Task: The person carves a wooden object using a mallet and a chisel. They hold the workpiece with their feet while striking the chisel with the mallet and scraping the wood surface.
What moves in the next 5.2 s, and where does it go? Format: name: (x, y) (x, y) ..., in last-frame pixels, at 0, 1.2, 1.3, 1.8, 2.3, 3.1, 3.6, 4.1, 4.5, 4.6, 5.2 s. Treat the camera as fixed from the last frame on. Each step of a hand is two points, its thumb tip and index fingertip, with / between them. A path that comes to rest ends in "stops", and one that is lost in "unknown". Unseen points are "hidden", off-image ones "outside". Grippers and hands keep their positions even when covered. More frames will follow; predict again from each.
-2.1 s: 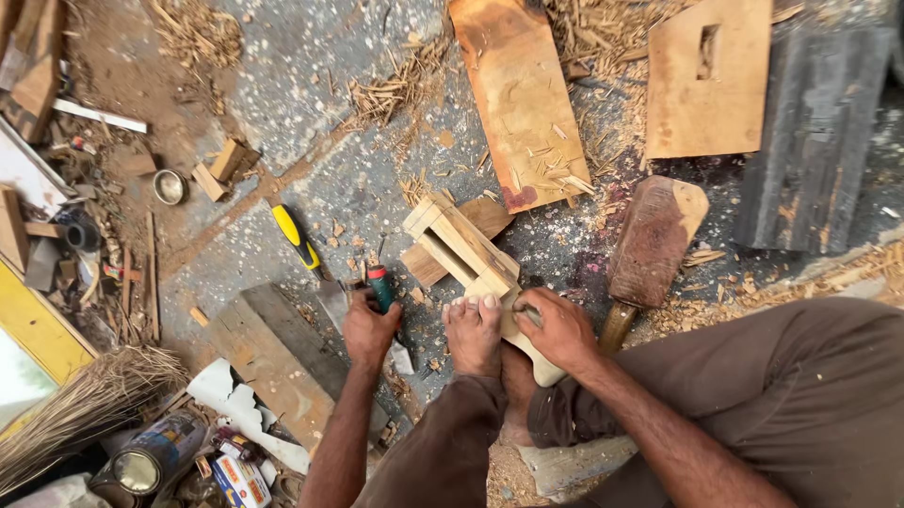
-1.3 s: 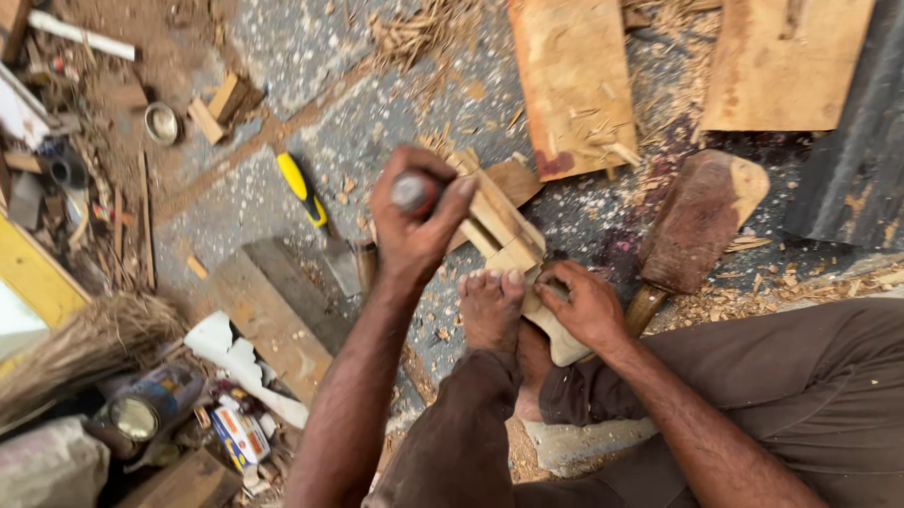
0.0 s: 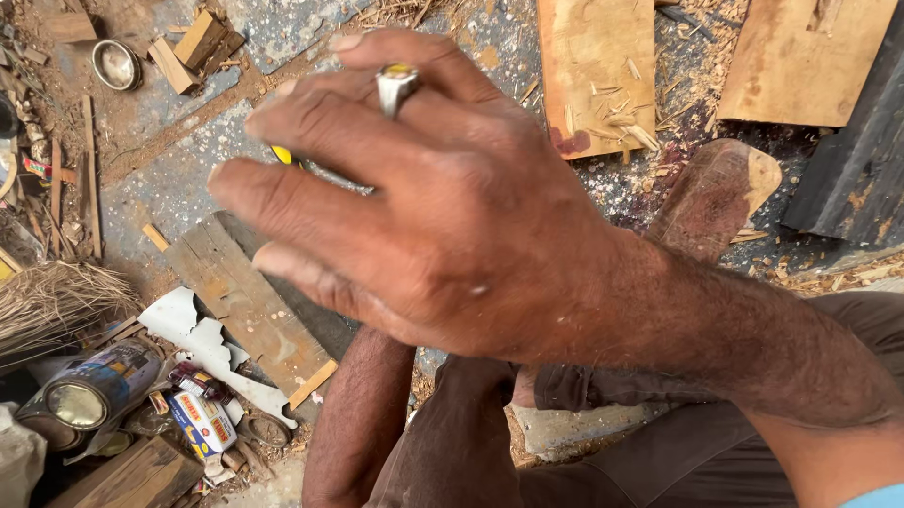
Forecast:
left hand: (455, 207)/(444, 223) (470, 152)/(468, 158) (452, 180)/(452, 185) (454, 179)/(458, 178) (435, 187)/(442, 182) (429, 168)/(442, 156) (437, 192)/(449, 175) (441, 207)/(460, 189) (466, 209)/(484, 183) (472, 210)/(489, 192) (514, 192)/(495, 219)
right hand: (276, 269)/(230, 190) (280, 251)/(286, 150) (294, 303)/(290, 179) (296, 277)/(301, 164) (339, 282)/(300, 165) (325, 247)/(322, 176) (322, 304)/(296, 196) (349, 353)/(322, 245) (411, 293)/(397, 212) (393, 345)/(372, 226) (605, 228)/(595, 198)

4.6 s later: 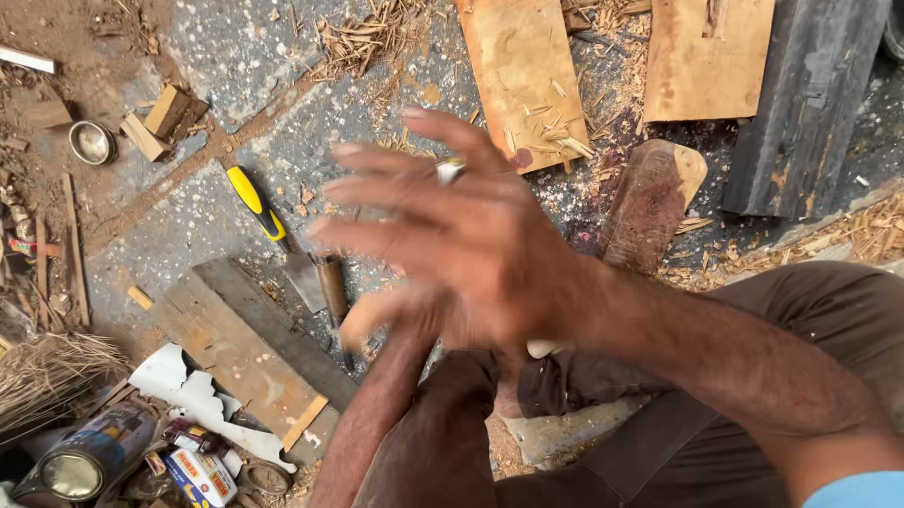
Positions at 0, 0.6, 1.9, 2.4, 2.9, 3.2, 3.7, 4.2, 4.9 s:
red and teal handled chisel: hidden (437, 243) (425, 261) (421, 216) (323, 236) (343, 241) (418, 206) (413, 208) (443, 227)
left hand: (434, 226)/(449, 209) (469, 207)/(454, 232) (460, 229)/(448, 235) (452, 180)/(438, 204) (355, 205)/(342, 215) (368, 223)/(365, 223) (464, 180)/(432, 199) (450, 173)/(427, 203) (417, 185)/(436, 162)
right hand: (349, 342)/(327, 240) (553, 232)/(542, 206) (580, 236)/(565, 228) (576, 237)/(559, 228) (574, 240)/(560, 231) (564, 245)/(554, 236) (561, 243)/(550, 234) (512, 211)/(501, 196) (283, 244)/(279, 185)

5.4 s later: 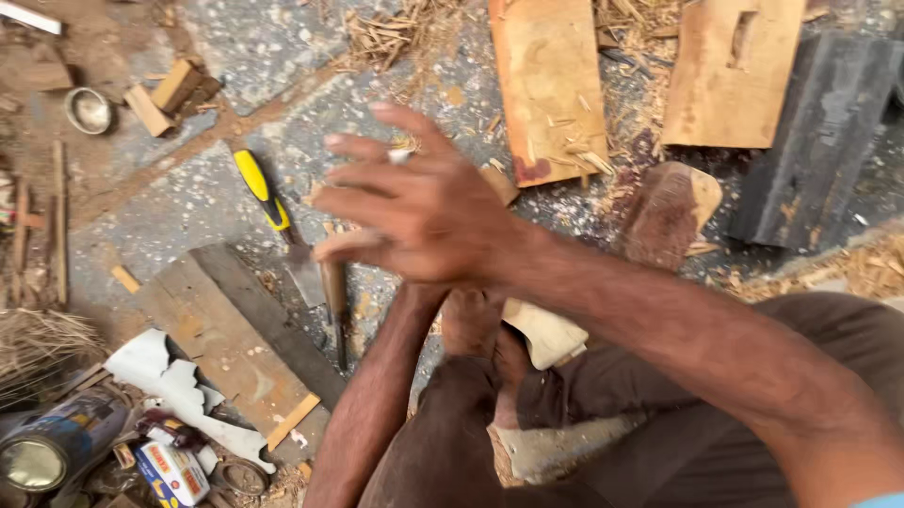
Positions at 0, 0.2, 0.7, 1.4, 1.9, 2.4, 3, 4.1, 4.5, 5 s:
red and teal handled chisel: (472, 235) (478, 240) (391, 275) (324, 371) (354, 352) (376, 344) (382, 340) (336, 329) (424, 278) (449, 269)
carved wooden leg with slot: (525, 317) (525, 317) (497, 256) (492, 229) (515, 242) (509, 237) (500, 253) (480, 275) (561, 278) (561, 278)
wooden mallet: (664, 223) (664, 223) (664, 223) (664, 223) (664, 223) (664, 223) (664, 223) (664, 223) (672, 242) (669, 230)
left hand: (476, 202)/(466, 187) (511, 237)/(493, 240) (425, 252)/(414, 257) (355, 332)/(346, 345) (384, 314)/(368, 332) (410, 309)/(389, 328) (414, 308)/(396, 325) (391, 290)/(374, 300) (470, 262)/(452, 262) (491, 246)/(474, 260)
right hand: (326, 266)/(319, 203) (475, 194)/(461, 170) (547, 295)/(554, 254) (557, 272)/(576, 205) (580, 267)/(597, 203) (580, 279)/(602, 208) (575, 281)/(596, 214) (553, 287)/(560, 255) (624, 278)/(696, 246) (621, 279)/(656, 245)

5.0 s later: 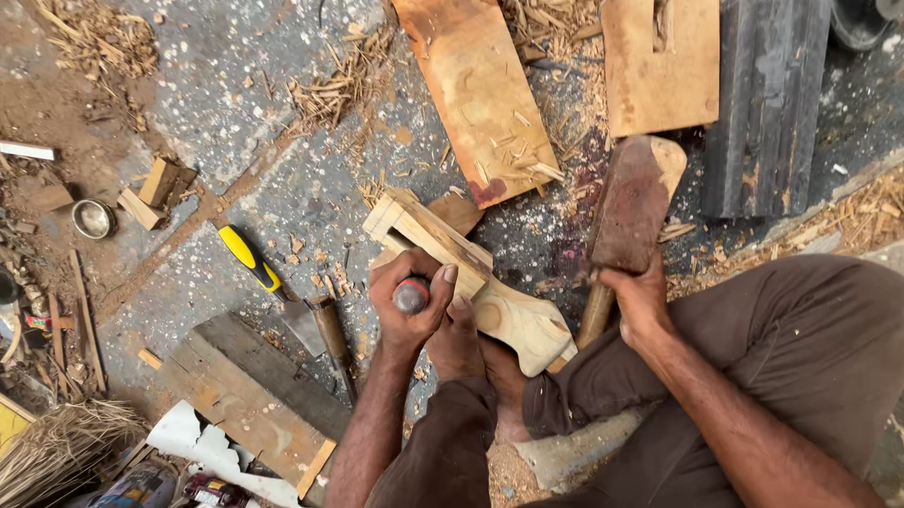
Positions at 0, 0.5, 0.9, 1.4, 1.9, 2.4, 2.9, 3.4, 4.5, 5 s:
red and teal handled chisel: (412, 294) (430, 284) hidden hidden hidden hidden hidden hidden (381, 237) (342, 265)
wooden mallet: (631, 220) (564, 170) (461, 337) (375, 428) (431, 297) (395, 340) (353, 306) (373, 286) (537, 187) (596, 215)
right hand: (600, 274)/(628, 236) (581, 299)/(637, 210) (519, 297)/(479, 273) (484, 367)/(566, 283) (497, 323)/(509, 240) (479, 296)/(438, 270) (470, 371)/(487, 235) (452, 288)/(417, 235) (562, 269)/(602, 169) (588, 273)/(639, 208)

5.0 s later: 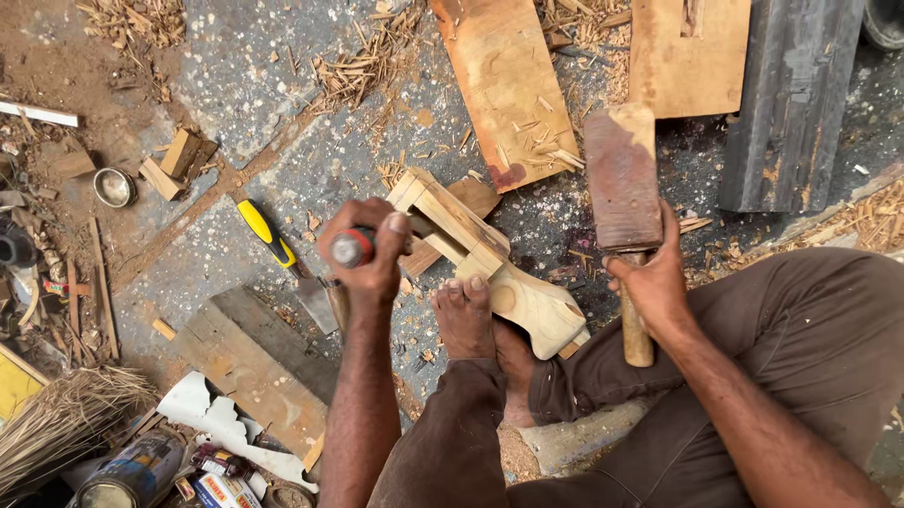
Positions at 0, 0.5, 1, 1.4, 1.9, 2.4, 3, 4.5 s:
red and teal handled chisel: (370, 241) (390, 220) (426, 252) (458, 256) (369, 322) (339, 384) (350, 396) hidden
carved wooden leg with slot: (486, 264) (486, 264) (486, 264) (486, 264) (486, 264) (485, 270) (437, 276) (382, 402)
left hand: (394, 215)/(391, 232) (405, 182)/(408, 207) (444, 209)/(444, 232) (487, 223)/(479, 240) (396, 281)/(394, 291) (355, 342)/(352, 360) (364, 362)/(359, 379) (432, 391)/(384, 331)
right hand: (611, 264)/(668, 199) (605, 259)/(668, 198) (604, 255)/(664, 200) (604, 253)/(663, 202) (619, 264)/(675, 217) (547, 319)/(550, 260) (523, 304)/(510, 250) (522, 356)/(479, 310)

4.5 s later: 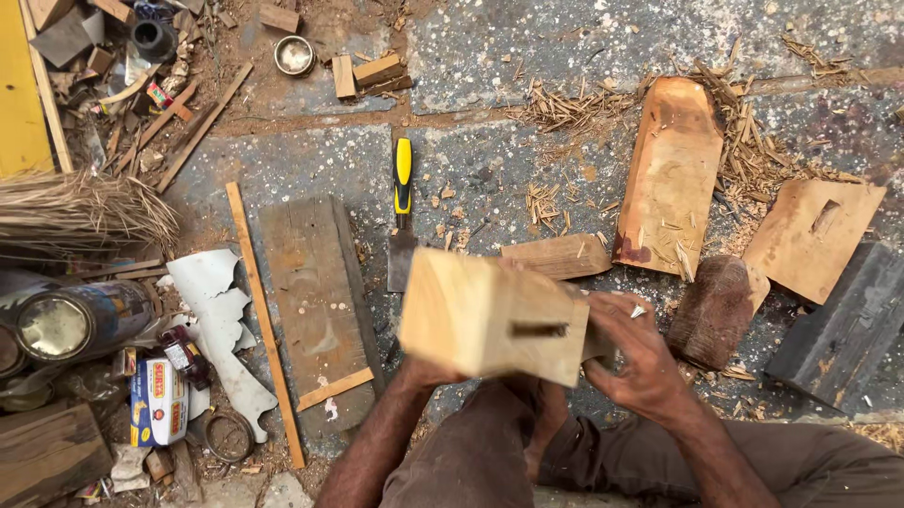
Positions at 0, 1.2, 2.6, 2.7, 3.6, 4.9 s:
red and teal handled chisel: hidden (481, 275) (487, 254) (485, 260) (497, 204) (559, 194)
carved wooden leg with slot: (508, 322) (565, 196) (554, 186) (556, 186) (547, 187) (528, 170)
left hand: (513, 348)/(503, 276) (487, 270)/(491, 242) (495, 274)/(494, 225) (485, 269)/(492, 230) (543, 204)/(517, 209) (599, 185)/(574, 200)
right hand: (583, 365)/(586, 304) (561, 288)/(600, 217) (541, 291)/(559, 266) (543, 292)/(562, 266) (541, 296)/(553, 278) (545, 281)/(554, 286)

